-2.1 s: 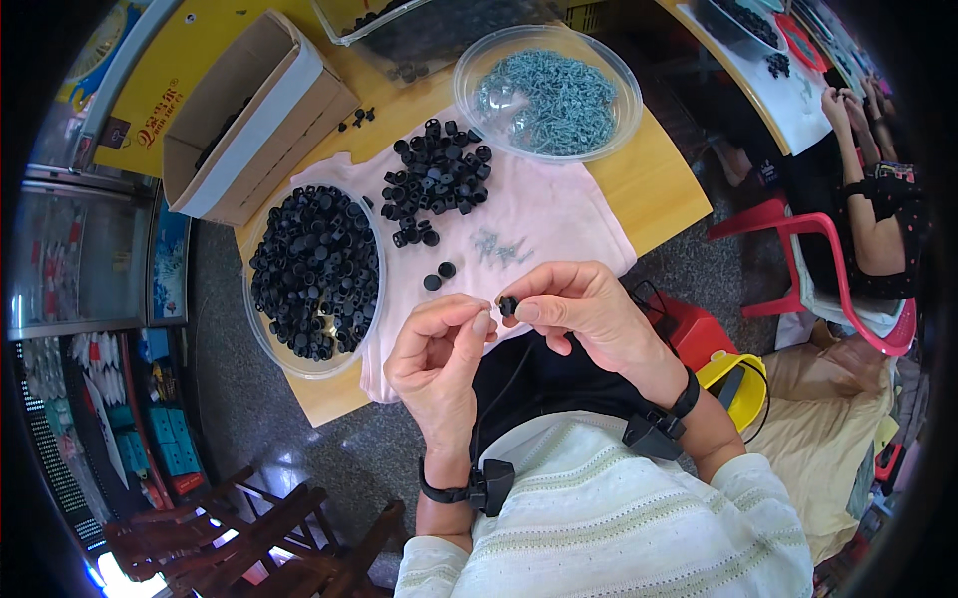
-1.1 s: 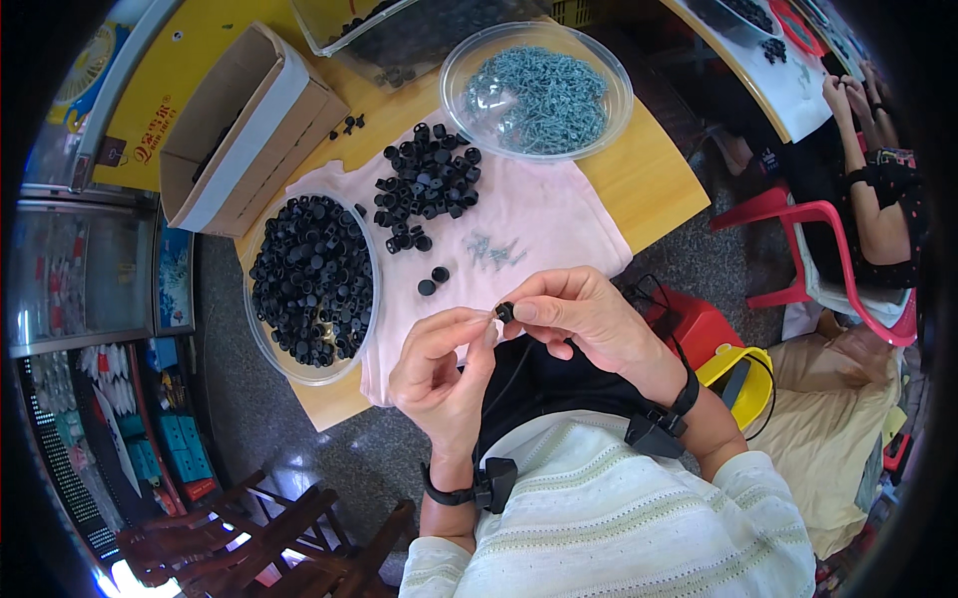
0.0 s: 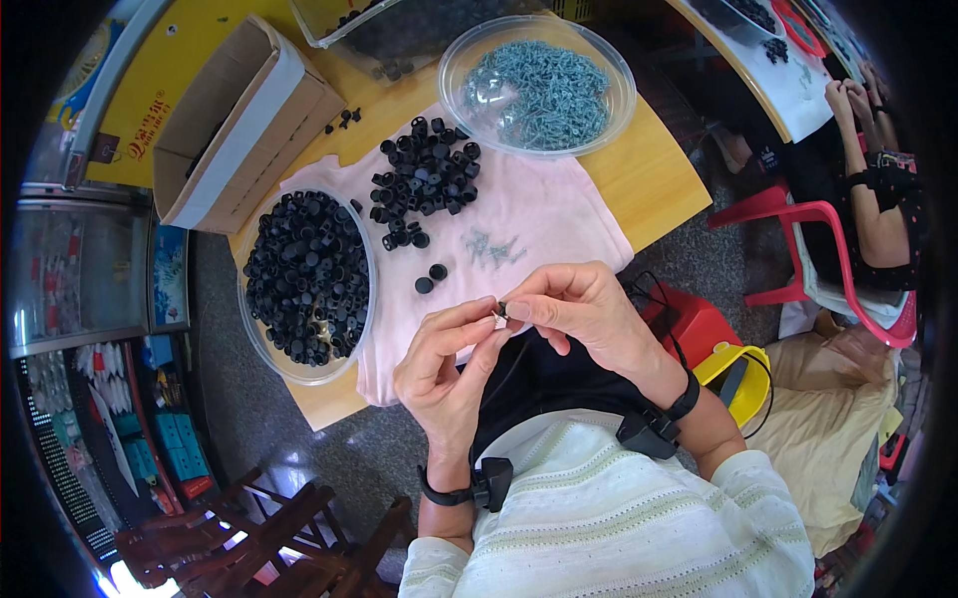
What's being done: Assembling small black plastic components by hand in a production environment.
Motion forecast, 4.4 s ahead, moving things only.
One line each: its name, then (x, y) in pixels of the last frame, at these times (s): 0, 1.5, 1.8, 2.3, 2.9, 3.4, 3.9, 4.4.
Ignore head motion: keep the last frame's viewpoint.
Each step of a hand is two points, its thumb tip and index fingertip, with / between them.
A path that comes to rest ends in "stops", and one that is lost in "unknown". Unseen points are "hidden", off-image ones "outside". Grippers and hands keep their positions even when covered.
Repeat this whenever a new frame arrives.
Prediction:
small black plastic insert: (501, 308) (504, 298) (523, 299) (515, 320) (493, 318) stops
round black plastic cap: (439, 272) (482, 291) (494, 313) (487, 319) (465, 322) (465, 324) (473, 320) (483, 317)
left hand: (499, 335)/(492, 320) (492, 312)/(476, 281) (498, 328)/(485, 294) (490, 335)/(474, 302) (456, 335)/(446, 309) (454, 338)/(448, 307) (472, 337)/(453, 309) (482, 337)/(464, 310)
right hand: (519, 303)/(506, 314) (519, 304)/(502, 287) (539, 307)/(518, 287) (531, 325)/(509, 304) (514, 328)/(507, 306) (506, 339)/(509, 316) (506, 334)/(508, 313) (513, 334)/(505, 303)

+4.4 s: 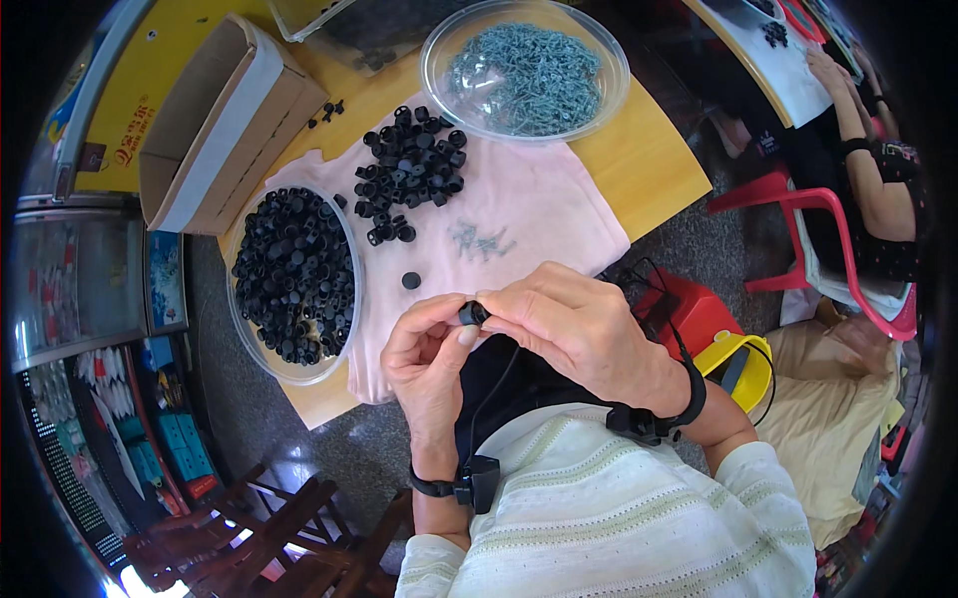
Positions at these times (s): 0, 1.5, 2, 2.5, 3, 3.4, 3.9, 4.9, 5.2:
small black plastic insert: (481, 312) (492, 303) (492, 291) (491, 290) (489, 286) (497, 290) (499, 284) (498, 271) (478, 265)
round black plastic cap: (470, 314) (486, 305) (486, 293) (485, 292) (482, 289) (491, 291) (495, 286) (490, 273) (474, 265)
right hand: (503, 330)/(493, 298) (526, 316)/(496, 277) (514, 312)/(501, 270) (512, 306)/(501, 262) (520, 312)/(499, 265) (520, 310)/(504, 268) (518, 301)/(504, 262) (512, 282)/(501, 253) (496, 280)/(486, 251)

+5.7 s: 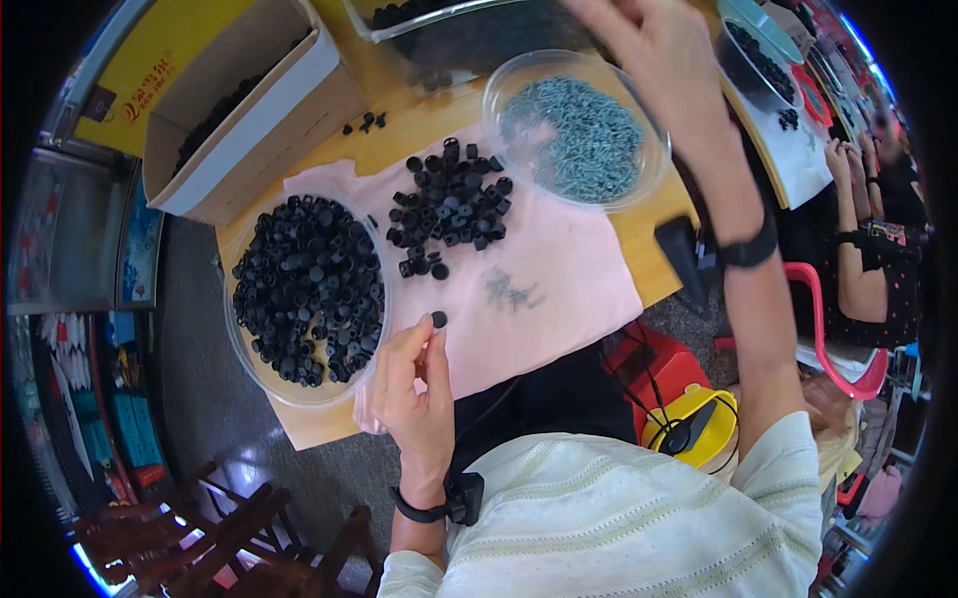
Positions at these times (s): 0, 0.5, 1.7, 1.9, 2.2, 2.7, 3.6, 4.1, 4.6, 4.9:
small black plastic insert: hidden hidden hidden (434, 258) (482, 313) (521, 347) (582, 305) (563, 304) (559, 272) (559, 273)
left hand: (438, 341)/(428, 320) (449, 334)/(438, 312) (449, 327)/(445, 308) (452, 329)/(447, 309) (477, 338)/(469, 311) (513, 360)/(506, 337) (521, 295)/(522, 284) (492, 280)/(487, 277) (479, 292)/(482, 286) (477, 305)/(483, 296)
right hand: (570, 16)/(576, 3) (534, 122)/(535, 103) (456, 260)/(446, 248) (452, 267)/(451, 256) (494, 326)/(496, 309) (541, 343)/(522, 333) (599, 309)/(581, 297) (582, 308)/(561, 297) (566, 289)/(568, 272) (545, 315)/(546, 292)

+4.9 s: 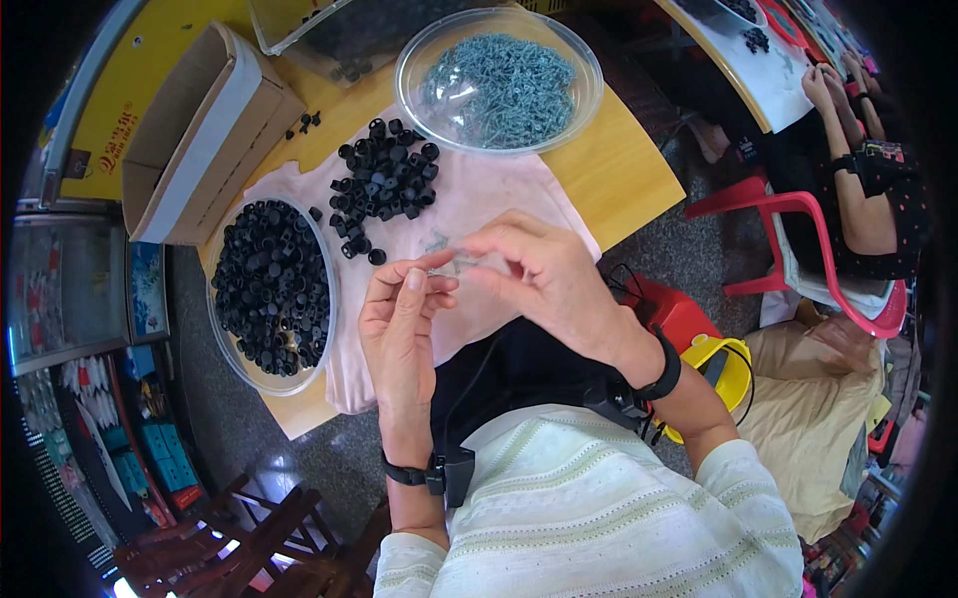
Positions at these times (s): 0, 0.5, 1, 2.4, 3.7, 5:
round black plastic cap: (394, 289) (394, 289) (394, 289) (394, 289) (394, 289) (435, 322)
small black plastic insert: (500, 229) (499, 230) (498, 231) (484, 294) (475, 310) (459, 311)
tiny metal spring: (439, 271) (436, 279) (442, 291) (473, 302) (466, 312) (450, 316)
left hand: (411, 274)/(420, 264) (411, 284)/(414, 279) (432, 299)/(431, 288) (469, 320)/(462, 302) (455, 328)/(451, 309) (436, 339)/(420, 309)
right hand: (482, 272)/(479, 249) (464, 283)/(465, 272) (518, 244)/(516, 225) (503, 289)/(480, 281) (494, 308)/(475, 298) (473, 318)/(456, 298)

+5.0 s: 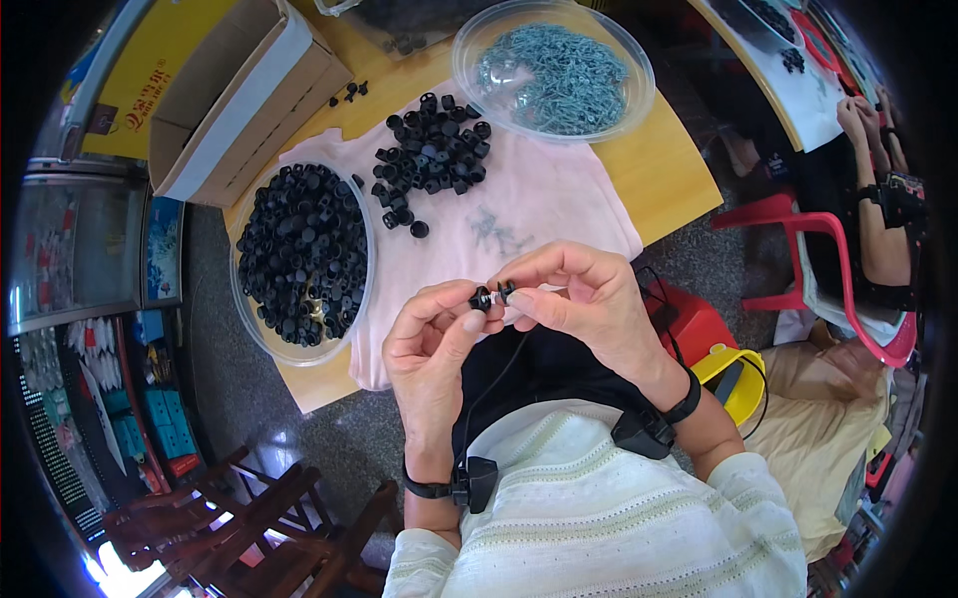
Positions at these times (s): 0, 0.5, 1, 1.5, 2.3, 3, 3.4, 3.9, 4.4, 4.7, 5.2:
round black plastic cap: (481, 299) (474, 307) (467, 308) (461, 314) (472, 313) (478, 309) (481, 310) (481, 312) (480, 312) (482, 307) (479, 294)
small black plastic insert: (506, 290) (505, 299) (492, 306) (491, 312) (492, 311) (489, 309) (491, 309) (490, 309) (489, 309) (491, 304) (487, 290)
left hand: (476, 318)/(464, 285) (476, 326)/(463, 294) (455, 320)/(447, 290) (449, 325)/(443, 295) (467, 325)/(457, 293) (471, 322)/(462, 294) (476, 324)/(465, 297) (480, 328)/(462, 301) (478, 334)/(462, 308) (487, 328)/(469, 301) (484, 314)/(466, 294)
right hand: (520, 298)/(503, 276) (518, 308)/(505, 293) (510, 321)/(502, 300) (511, 328)/(502, 305) (505, 327)/(506, 301) (513, 329)/(502, 293) (517, 323)/(504, 289) (512, 318)/(497, 289) (518, 320)/(494, 290) (514, 321)/(493, 286) (510, 313)/(493, 276)

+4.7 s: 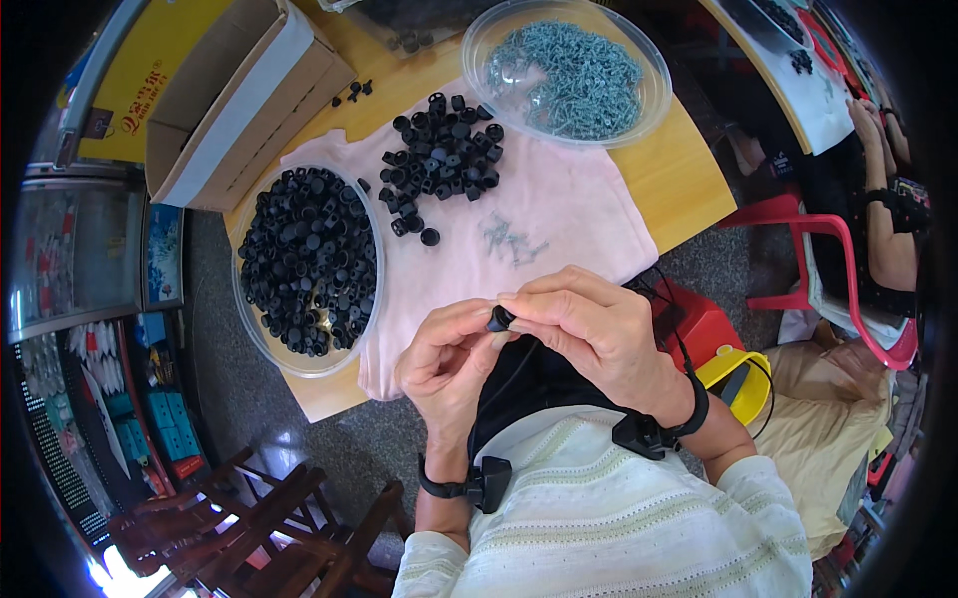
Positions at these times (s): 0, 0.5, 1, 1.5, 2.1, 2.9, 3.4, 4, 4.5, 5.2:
round black plastic cap: (497, 318) (493, 304) (495, 307) (504, 303) (500, 293) (511, 307) (513, 303) hidden hidden hidden
small black plastic insert: (506, 315) (501, 301) (503, 305) (511, 301) (506, 291) (516, 306) (518, 302) hidden hidden hidden
round black plastic cap: (430, 236) (430, 236) (430, 236) (430, 236) (430, 236) (430, 236) (430, 236) (430, 236) (430, 236) (472, 220)
left hand: (500, 338)/(483, 312) (497, 324)/(479, 304) (497, 328)/(481, 310) (505, 325)/(492, 308) (502, 311)/(487, 297) (507, 321)/(497, 317) (511, 318)/(500, 309) (455, 257)/(428, 230) (450, 252)/(400, 214) (475, 243)/(459, 215)
right hand: (529, 332)/(509, 298) (525, 324)/(509, 288) (528, 319)/(510, 287) (535, 311)/(507, 280) (528, 301)/(508, 269) (530, 319)/(522, 297) (529, 314)/(523, 290) outside (486, 181)/(477, 160) (504, 210)/(493, 199)

